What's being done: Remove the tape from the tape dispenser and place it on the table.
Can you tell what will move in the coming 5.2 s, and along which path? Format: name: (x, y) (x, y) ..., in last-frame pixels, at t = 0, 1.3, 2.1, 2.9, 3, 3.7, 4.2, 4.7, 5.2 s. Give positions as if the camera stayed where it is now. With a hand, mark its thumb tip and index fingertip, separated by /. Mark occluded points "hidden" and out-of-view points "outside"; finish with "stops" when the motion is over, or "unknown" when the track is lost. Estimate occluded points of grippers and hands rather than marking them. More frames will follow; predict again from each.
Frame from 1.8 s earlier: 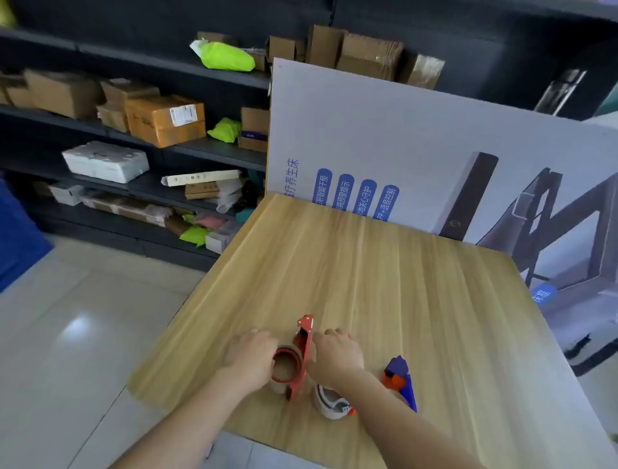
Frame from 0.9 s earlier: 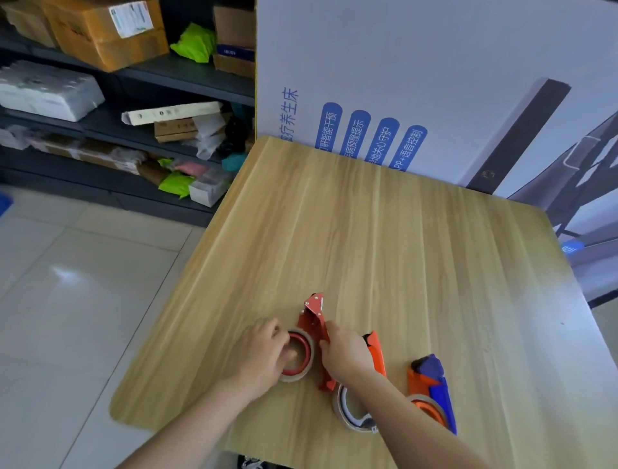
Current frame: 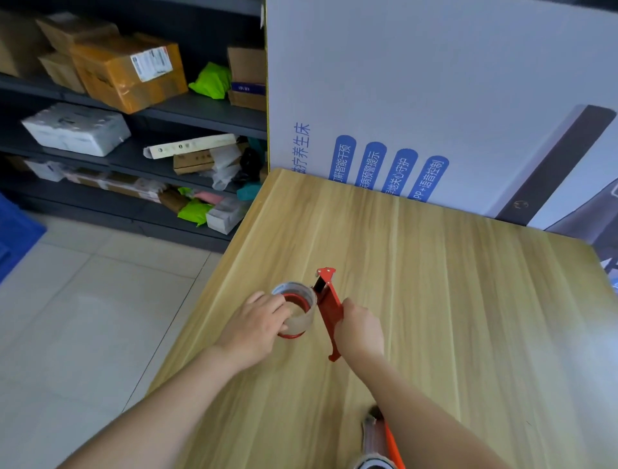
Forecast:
red tape dispenser: (323, 311) (314, 270) (276, 417) (269, 413) stops
orange and gray tape dispenser: (380, 443) (380, 443) (380, 443) (380, 443) (373, 445) (388, 345) (369, 303) (386, 295) (381, 280)
beige tape roll with pale blue core: (294, 306) (278, 226) stops
white tape roll: (374, 463) (374, 463) (374, 463) (374, 463) outside (405, 387) (391, 336) (404, 328) (406, 313)
left hand: (283, 329)/(282, 328) (284, 253)/(286, 258) (239, 425)/(243, 432) (367, 459)/(357, 446) (373, 462)/(365, 456) (430, 388)/(418, 396) (386, 331)/(391, 324) (393, 311)/(398, 317) (398, 305)/(400, 299)
right hand: (351, 320)/(344, 321) (332, 270)/(327, 272) (277, 440)/(291, 435) (400, 444)/(410, 437) (402, 451)/(409, 463) (423, 359)/(418, 353) (406, 343)/(398, 335) (407, 312)/(393, 308) (418, 300)/(405, 301)

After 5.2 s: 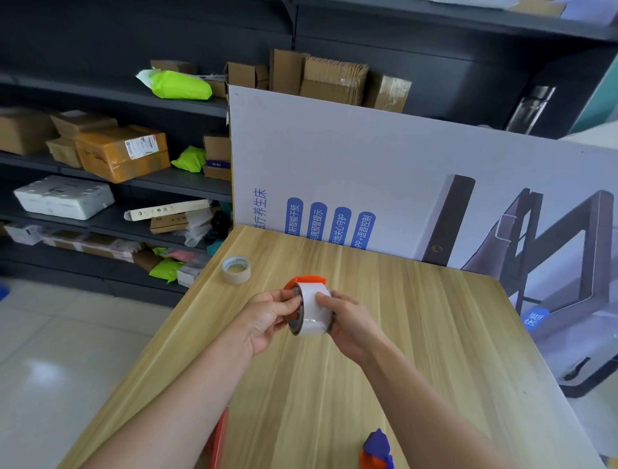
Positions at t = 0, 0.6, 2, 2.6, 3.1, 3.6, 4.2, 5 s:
orange and gray tape dispenser: (307, 298) (307, 295) (302, 293) (316, 311) (310, 336) (313, 338) (293, 436) (286, 459)
blue and orange tape dispenser: (377, 452) (377, 452) (377, 452) (377, 452) (377, 452) (377, 452) (377, 452) outside
white tape roll: (311, 309) (311, 305) (295, 303) (277, 283) (286, 293) (293, 295) stops
left hand: (303, 302)/(303, 296) (301, 301)/(301, 297) (302, 316)/(304, 302) (275, 285)/(274, 284) (283, 295)/(288, 292) (297, 329)/(302, 325) (278, 421)/(285, 411) outside
right hand: (316, 297)/(307, 298) (306, 289)/(300, 289) (308, 300)/(310, 309) (325, 309)/(327, 316) (317, 329)/(320, 332) (319, 332)/(322, 337) (299, 456)/(309, 459) outside

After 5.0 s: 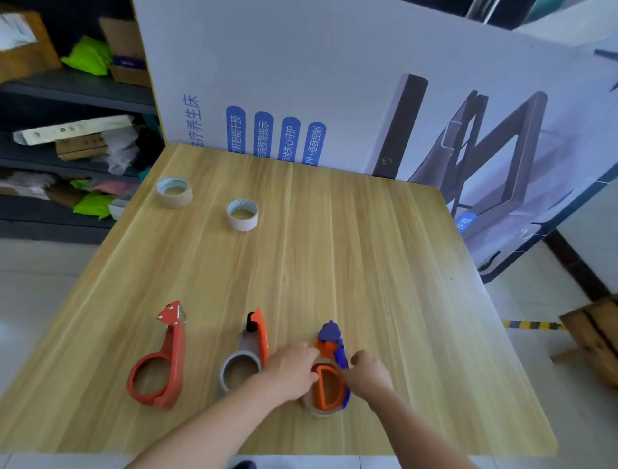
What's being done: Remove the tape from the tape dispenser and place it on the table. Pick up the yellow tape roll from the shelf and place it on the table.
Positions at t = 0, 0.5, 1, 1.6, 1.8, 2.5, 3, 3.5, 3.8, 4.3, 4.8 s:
blue and orange tape dispenser: (331, 367) (342, 327) (358, 266) (338, 235) (330, 235) (322, 259) (334, 358) (336, 374) (336, 374) hidden hidden
brown tape roll with red core: (325, 388) (342, 345) (351, 273) (303, 216) (299, 215) (297, 218) (297, 218) (297, 218) (297, 218) (297, 218) hidden
left hand: (318, 369)/(313, 356) (329, 329)/(340, 322) (353, 297)/(351, 287) (307, 226)/(306, 224) (300, 219)/(301, 219) (311, 264)/(314, 254) (324, 361)/(326, 352) (322, 369)/(313, 350) (213, 358)/(208, 355) outside unknown
right hand: (339, 366)/(352, 367) (350, 337)/(354, 337) (359, 265)/(364, 280) (340, 230)/(348, 238) (332, 231)/(340, 239) (327, 254)/(333, 257) (344, 363)/(345, 352) (338, 366)/(348, 348) (276, 339)/(281, 315) outside outside

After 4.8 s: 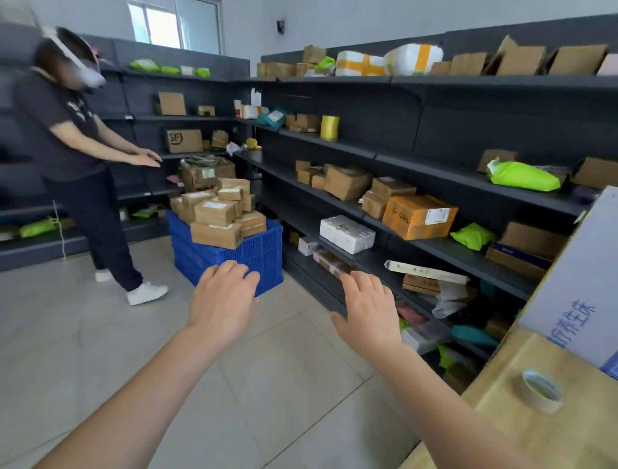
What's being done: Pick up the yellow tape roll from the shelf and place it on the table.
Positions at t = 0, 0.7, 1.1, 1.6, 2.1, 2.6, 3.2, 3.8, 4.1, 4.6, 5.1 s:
yellow tape roll: (330, 121) (330, 121) (330, 121) (330, 121) (330, 121) (330, 121) (330, 120) (334, 124) (333, 132) (327, 136) (327, 139)
left hand: (257, 297)/(251, 284) (254, 207)/(254, 188) (245, 181)/(246, 165) (268, 149)/(268, 136) (291, 128)/(291, 119) (300, 120)/(300, 114) (318, 116)/(317, 115) (325, 115)/(325, 122) (323, 123)/(325, 115) (319, 115)/(321, 119) (317, 117)/(318, 117)
right hand: (332, 309)/(342, 275) (313, 207)/(322, 185) (288, 175)/(297, 156) (298, 151)/(305, 137) (310, 133)/(315, 122) (315, 125)/(321, 118) (326, 116)/(335, 116) (333, 116)/(335, 122) (328, 123)/(336, 122) (329, 115)/(328, 121) (330, 119)/(334, 118)

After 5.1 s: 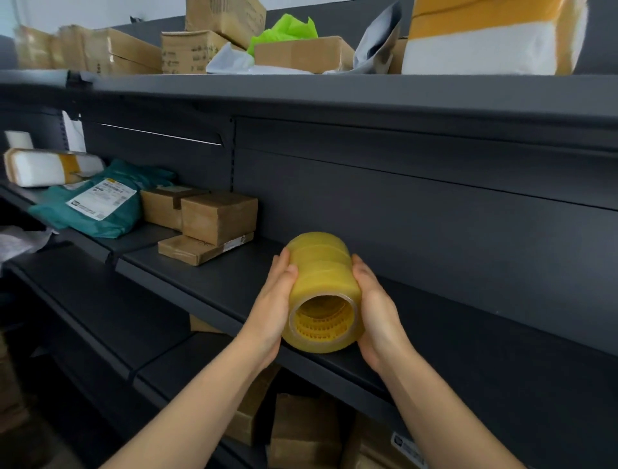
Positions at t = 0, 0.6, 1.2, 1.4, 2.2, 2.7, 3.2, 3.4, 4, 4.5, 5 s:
yellow tape roll: (323, 315) outside hidden hidden hidden hidden hidden hidden hidden hidden hidden
stack of yellow tape rolls: (319, 259) outside hidden hidden hidden hidden hidden hidden hidden hidden hidden
left hand: (295, 263)/(285, 243) outside/(298, 455) unknown
right hand: (352, 263)/(352, 250) outside unknown

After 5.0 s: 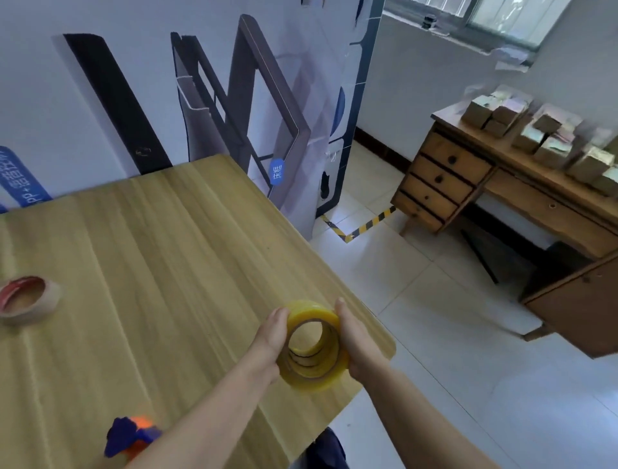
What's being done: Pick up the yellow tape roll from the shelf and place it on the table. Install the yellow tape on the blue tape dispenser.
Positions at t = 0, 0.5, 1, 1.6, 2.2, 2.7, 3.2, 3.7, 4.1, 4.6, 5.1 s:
yellow tape roll: (311, 350) (309, 297) (302, 284) (172, 282) outside hidden hidden hidden hidden hidden hidden
stack of yellow tape rolls: (307, 334) (316, 296) (293, 296) stops
left hand: (288, 312)/(303, 320) (283, 257)/(284, 287) (296, 275)/(278, 263) (159, 263)/(158, 233) outside unknown
right hand: (338, 296)/(328, 311) (309, 259)/(313, 286) (315, 275)/(314, 282) (194, 249)/(181, 266) outside unknown

